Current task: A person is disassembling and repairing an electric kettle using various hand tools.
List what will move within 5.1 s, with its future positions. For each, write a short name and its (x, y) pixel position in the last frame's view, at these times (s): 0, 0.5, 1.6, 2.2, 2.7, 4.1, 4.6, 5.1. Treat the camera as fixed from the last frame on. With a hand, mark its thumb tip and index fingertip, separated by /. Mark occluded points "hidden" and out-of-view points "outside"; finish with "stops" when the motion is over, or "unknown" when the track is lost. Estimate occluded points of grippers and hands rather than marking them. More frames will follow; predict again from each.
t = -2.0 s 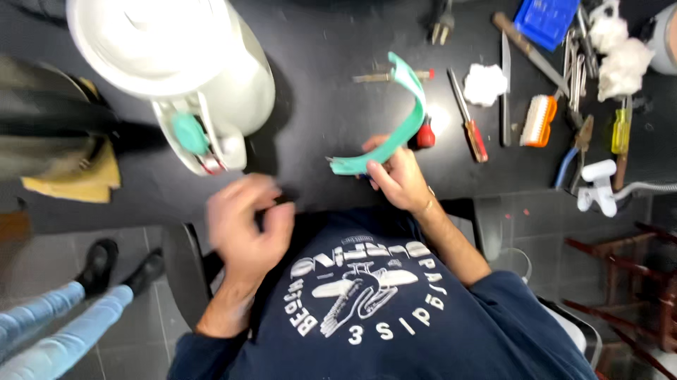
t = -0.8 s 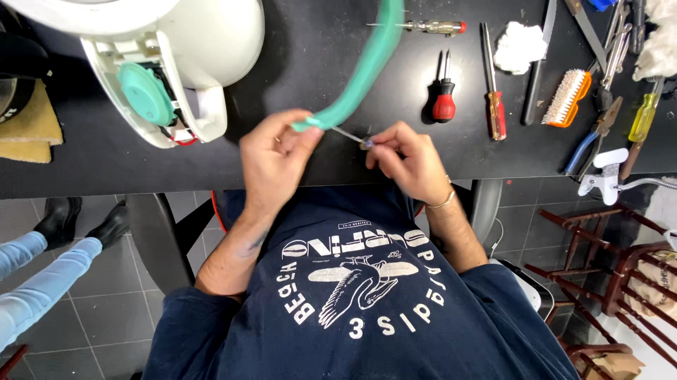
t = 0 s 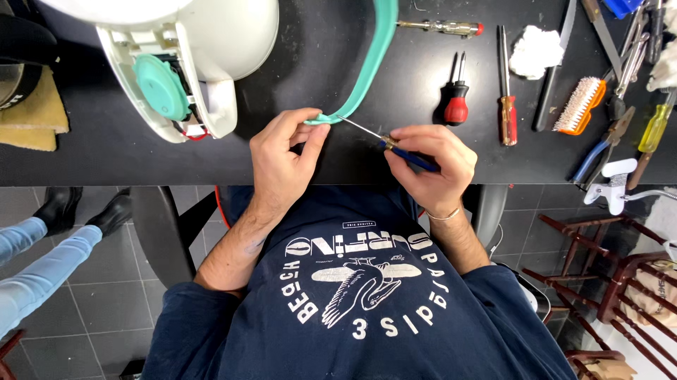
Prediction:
white electric kettle: (167, 40) (167, 40) (204, 56) (203, 56) (193, 54) (153, 48) (168, 51) (168, 50)
curved teal handle cover: (379, 51) (374, 50) (377, 88) (377, 88) (377, 88) (427, 44) (407, 53) (399, 53)
blue-handled screwdriver: (394, 145) (405, 155) (403, 120) (398, 124) stops
oval teal switch button: (161, 87) (161, 87) (166, 84) (149, 47) hidden (131, 76) (174, 105) (194, 108)
left hand: (325, 124)/(320, 112) (321, 125)/(322, 113) (229, 124)/(243, 122) (207, 61)/(218, 107) (237, 51)/(234, 104) (205, 106)/(213, 117) (236, 128)/(238, 136) (251, 133)/(251, 145)
right hand: (382, 144)/(395, 144) (411, 173)/(407, 147) (404, 132)/(406, 127) (339, 154)/(336, 154) (272, 120)/(254, 96) (423, 92)/(440, 93) (407, 103)/(421, 107) (402, 107)/(417, 112)

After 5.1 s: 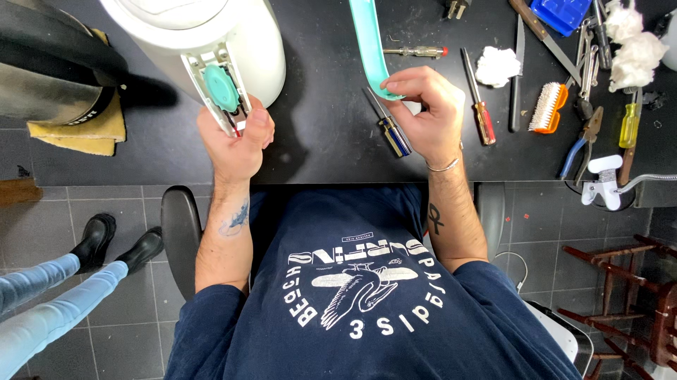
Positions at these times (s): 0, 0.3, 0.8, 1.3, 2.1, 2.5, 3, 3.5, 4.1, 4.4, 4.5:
white electric kettle: (206, 47) (204, 48) (202, 46) (204, 43) (208, 45) (211, 28) (208, 20) (200, 17) (194, 21) (176, 20) (174, 19)
curved teal handle cover: (366, 36) (363, 35) (360, 33) (341, 34) (387, 59) (385, 35) outside outside outside stops
oval teal switch button: (221, 88) (222, 91) (225, 92) (227, 96) (228, 98) (227, 98) (228, 95) (235, 92) (239, 91) (231, 89) (230, 89)
left hand: (262, 109)/(262, 127) (264, 109)/(265, 127) (267, 108)/(272, 128) (270, 113)/(272, 134) (269, 116)/(267, 135) (267, 114)/(266, 127) (268, 108)/(269, 133) (276, 107)/(276, 131) (278, 109)/(276, 134) (269, 114)/(269, 121) (246, 130)/(255, 120)
right hand: (380, 91)/(391, 90) (378, 91)/(389, 91) (374, 89)/(383, 89) (392, 95)/(406, 88) (470, 66)/(464, 61) (443, 47)/(454, 53) (359, 41)/(366, 31) (312, 32)/(320, 18) (291, 80)/(286, 65) (276, 89)/(253, 93) (266, 95)/(246, 97)

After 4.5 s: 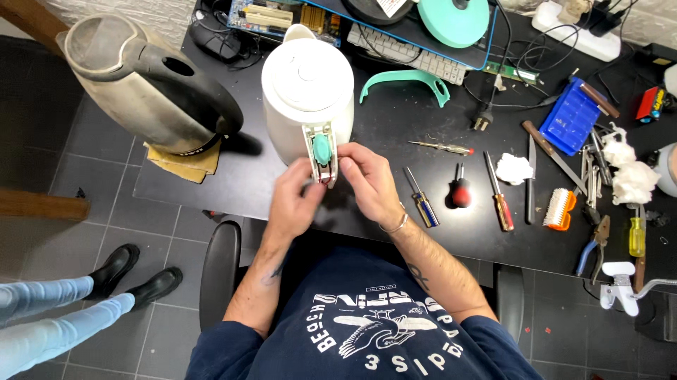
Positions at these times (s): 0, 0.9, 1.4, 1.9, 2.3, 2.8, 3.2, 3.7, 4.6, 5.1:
white electric kettle: (309, 101) (340, 106) (378, 103) (382, 117) (382, 117) (384, 122) (388, 124) (394, 112) (397, 104) (391, 106)
blue-handled screwdriver: (422, 201) (422, 201) (422, 201) (422, 201) (422, 197) (460, 188) (451, 200) (451, 191) (446, 166) (446, 166)
stubby red and black screwdriver: (460, 191) (460, 191) (460, 191) (460, 191) (460, 191) (460, 191) (460, 191) (460, 191) (469, 190) (494, 189)
oval teal switch button: (322, 148) (365, 145) (390, 143) (386, 149) (386, 149) (390, 155) (395, 156) (392, 158) (383, 158) (386, 160)
left hand: (324, 178)/(329, 173) (315, 162)/(300, 146) (337, 160)/(333, 136) (343, 168)/(332, 143) (382, 184)/(386, 170) (400, 182)/(391, 190) (419, 197)/(406, 174) (403, 181)/(404, 182) (400, 182)/(399, 186) (401, 182)/(399, 194)
right hand: (345, 156)/(328, 156) (384, 157)/(350, 157) (407, 158)/(374, 152) (419, 181)/(415, 170) (417, 214)/(426, 196) (462, 194)/(461, 183) (441, 207)/(446, 208) (440, 202)/(439, 204) (459, 198)/(478, 182) (491, 190)/(498, 176)

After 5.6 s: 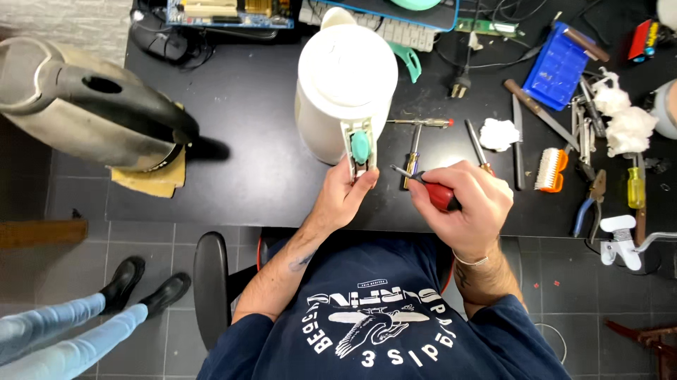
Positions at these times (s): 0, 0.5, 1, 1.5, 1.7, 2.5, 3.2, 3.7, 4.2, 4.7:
stubby red and black screwdriver: (434, 192) (414, 176) (398, 185) (373, 189) (377, 186) (367, 179) (373, 184) (369, 186) (372, 180) (375, 182)
left hand: (374, 167)/(371, 179) (378, 171)/(373, 179) (381, 175)/(375, 167) (369, 166)/(370, 169) (369, 171)/(373, 161) (368, 177)/(372, 163) (370, 175)/(376, 158) (370, 177)/(374, 144) (365, 177)/(371, 159) (364, 177)/(373, 157)
right hand: (413, 176)/(422, 178) (397, 162)/(408, 163) (383, 168)/(391, 172) (374, 182)/(384, 184) (363, 179)/(394, 182) (364, 181)/(397, 194) (382, 191)/(378, 195) (386, 192)/(373, 194) (388, 189)/(377, 196) (381, 191)/(373, 189)

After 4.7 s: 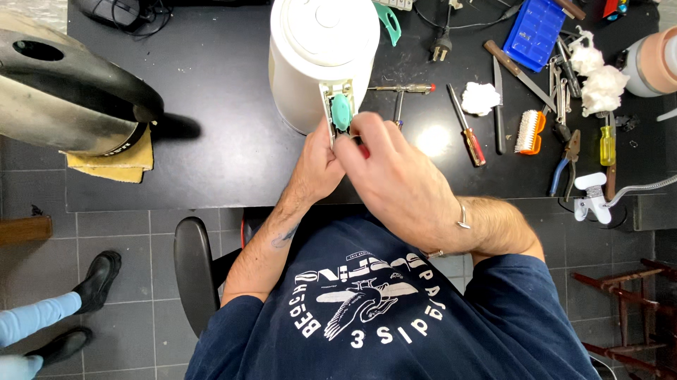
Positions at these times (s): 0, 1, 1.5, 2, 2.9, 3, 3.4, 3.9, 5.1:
stubby red and black screwdriver: (361, 147) (361, 139) (361, 135) (379, 135) (337, 179) (347, 176) (383, 171) (377, 152) (381, 159)
left hand: (348, 146)/(355, 125) (340, 133)/(336, 129) (343, 130)/(337, 128) (343, 133)/(339, 130) (339, 135)/(340, 132) (335, 128)/(340, 128) (339, 131)/(340, 130) (340, 132)/(340, 129) (339, 118)/(346, 90)
right hand: (367, 157)/(358, 155) (368, 146)/(359, 147) (355, 143)/(377, 141) (356, 149)/(369, 142) (337, 179)/(332, 160) (343, 182)/(341, 160) (373, 172)/(380, 157) (370, 152)/(371, 138) (387, 168)/(381, 149)

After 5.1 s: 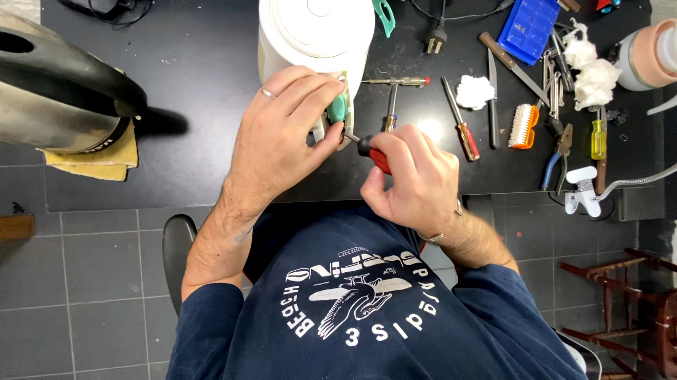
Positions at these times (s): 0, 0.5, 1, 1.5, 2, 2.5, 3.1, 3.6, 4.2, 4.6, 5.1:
stubby red and black screwdriver: (377, 155) (390, 165) (395, 174) (406, 165) (442, 162) (457, 126) (448, 117) (453, 124) (448, 146) (435, 158) (378, 141)
oval teal switch button: (336, 108) (341, 110) (350, 117) (370, 142) (425, 148) (445, 115) (444, 108) (442, 112) (439, 111) (439, 111) hidden
left hand: (333, 113)/(340, 84) (335, 122)/(343, 94) (344, 116)/(345, 102) (369, 146)/(369, 131) (418, 149)/(429, 135) (414, 188)/(422, 177) (339, 122)/(340, 116) (335, 122)/(334, 87) (331, 119)/(333, 89) (329, 122)/(338, 92) (334, 126)/(331, 106)
right hand: (382, 165)/(376, 145) (393, 173)/(389, 155) (391, 175)/(393, 164) (399, 172)/(396, 161) (409, 157)/(412, 148) (438, 122)/(447, 111) (435, 110)/(439, 100) (437, 119)/(448, 101) (434, 126)/(431, 108) (417, 136)/(430, 139) (354, 121)/(368, 122)

